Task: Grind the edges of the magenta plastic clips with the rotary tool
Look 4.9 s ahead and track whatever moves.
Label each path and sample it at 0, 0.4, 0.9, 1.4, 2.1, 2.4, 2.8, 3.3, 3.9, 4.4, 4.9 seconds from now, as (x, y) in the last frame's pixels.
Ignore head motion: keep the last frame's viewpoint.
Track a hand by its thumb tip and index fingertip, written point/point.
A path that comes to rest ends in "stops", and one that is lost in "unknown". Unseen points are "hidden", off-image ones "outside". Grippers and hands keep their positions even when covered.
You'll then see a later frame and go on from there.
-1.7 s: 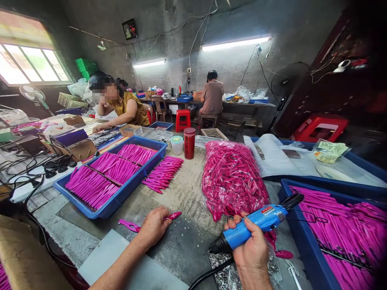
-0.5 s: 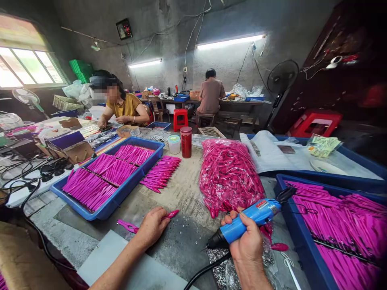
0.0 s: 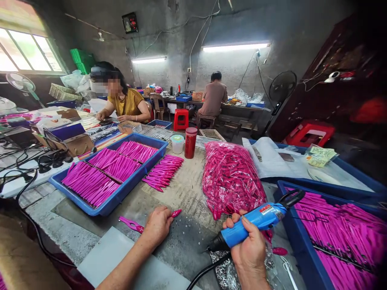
blue rotary tool: (253, 224) (227, 202) (199, 184) (198, 183) (196, 183) (193, 183) (186, 180) (196, 186) (254, 218) (261, 223) (260, 222)
left hand: (170, 218)/(171, 224) (171, 218)/(173, 225) (172, 219)/(174, 225) (172, 219)/(175, 224) (172, 218)/(174, 225) (172, 219)/(174, 224) (172, 219)/(175, 224) (171, 218)/(174, 223) (171, 216)/(178, 216) (171, 213)/(173, 219) (172, 214)/(175, 216)
right hand: (243, 217)/(243, 214) (213, 201)/(218, 195) (183, 188)/(192, 182) (182, 187)/(191, 181) (182, 187)/(189, 181) (176, 188)/(184, 182) (170, 189)/(176, 183) (180, 190)/(189, 184) (236, 212)/(240, 207) (247, 216)/(247, 212) (248, 215)/(248, 212)

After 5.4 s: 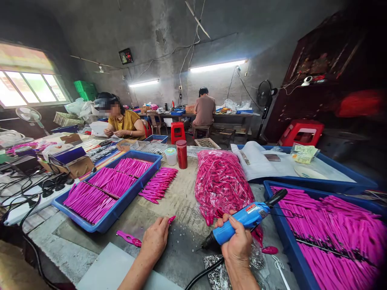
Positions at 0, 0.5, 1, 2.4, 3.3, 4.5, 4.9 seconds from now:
blue rotary tool: (242, 222) (243, 222) (243, 221) (242, 220) (190, 187) (178, 186) (190, 189)
left hand: (166, 225)/(169, 225) (165, 229)/(167, 233) (166, 229)/(166, 232) (167, 223)/(167, 228) (168, 224)/(171, 229) stops
right hand: (231, 216)/(234, 214) (231, 215)/(233, 213) (230, 216)/(233, 213) (231, 215)/(234, 212) (176, 191)/(183, 186) (164, 195)/(169, 190) (174, 194)/(182, 188)

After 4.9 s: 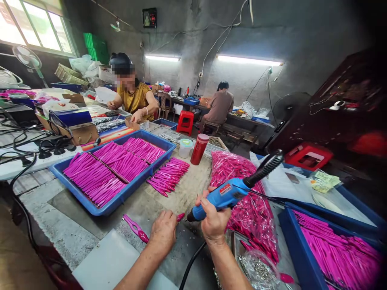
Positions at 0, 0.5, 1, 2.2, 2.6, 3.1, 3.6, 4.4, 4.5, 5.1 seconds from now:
blue rotary tool: (223, 197) (240, 210) (236, 210) (236, 208) (227, 201) (243, 211) (247, 216) (246, 217) (246, 217) (242, 214)
left hand: (172, 221)/(176, 225) (174, 224)/(175, 231) (172, 225)/(175, 230) (171, 224)/(173, 229) (172, 224)/(174, 229) (182, 219)/(181, 227) (186, 222)/(179, 230) (165, 224)/(171, 227) (165, 225)/(171, 228) (173, 222)/(173, 227)
right hand: (203, 198)/(209, 191) (221, 209)/(226, 202) (219, 210)/(223, 204) (220, 207)/(223, 202) (211, 201)/(217, 195) (228, 209)/(229, 203) (231, 213)/(232, 207) (230, 213)/(231, 209) (230, 214)/(231, 209) (227, 212)/(229, 206)

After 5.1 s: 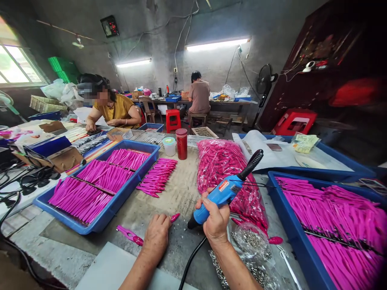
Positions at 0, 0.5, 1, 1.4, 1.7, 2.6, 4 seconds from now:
blue rotary tool: (220, 196) (217, 194) (219, 193) (213, 190) (198, 185) (184, 182) (222, 198)
magenta plastic clip: (173, 218) (167, 214) (170, 212) (169, 217) (166, 216) (158, 217) (137, 226)
left hand: (168, 221)/(170, 226) (168, 217)/(171, 223) (168, 215)/(166, 225) (168, 219)/(169, 222) (167, 221)/(169, 226) (168, 223)/(170, 227) (156, 222)/(156, 227)
right hand: (205, 197)/(210, 192) (203, 196)/(207, 191) (204, 196)/(207, 191) (198, 193)/(202, 188) (183, 190)/(189, 183) (170, 188)/(176, 182) (202, 201)/(210, 194)

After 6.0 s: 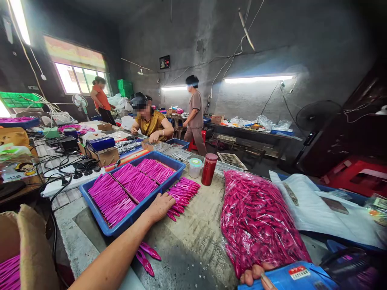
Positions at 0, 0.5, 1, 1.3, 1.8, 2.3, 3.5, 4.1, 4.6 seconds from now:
magenta plastic clip: (168, 213) (169, 215) (182, 231) (180, 237) (181, 253) (181, 260) (184, 259) (186, 263) (186, 263)
left hand: (169, 204)/(173, 208) (171, 206)/(172, 210) (182, 229)/(178, 230) (184, 234)/(178, 239) (181, 258)/(182, 259) (174, 262)/(177, 266) (180, 260)/(181, 270) (182, 266)/(183, 275) (182, 265)/(183, 272)

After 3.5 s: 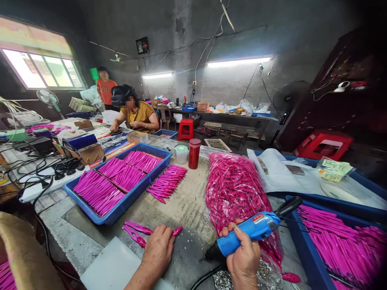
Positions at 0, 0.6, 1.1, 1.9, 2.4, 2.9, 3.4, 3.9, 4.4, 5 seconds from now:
blue rotary tool: (250, 230) (251, 231) (250, 232) (250, 231) (243, 223) (210, 201) (216, 205) (227, 206) (236, 211) (245, 216)
magenta plastic clip: (175, 233) (177, 236) (177, 235) (176, 231) (178, 233) (181, 234) (181, 235) (181, 234) (179, 234) (166, 244)
left hand: (171, 234)/(172, 242) (173, 238)/(174, 245) (173, 238)/(174, 243) (174, 234)/(174, 237) (174, 236)/(173, 243) (174, 238)/(176, 242) (175, 239)/(177, 243) (174, 239)/(176, 243) (176, 241)/(178, 239) (195, 242)/(199, 246)
right hand: (235, 225)/(239, 223) (236, 224)/(239, 223) (235, 225)/(238, 223) (236, 225)/(240, 222) (225, 221)/(230, 215) (194, 203)/(201, 197) (201, 207)/(209, 200) (209, 208)/(217, 202) (217, 208)/(225, 204) (226, 213)/(233, 208)

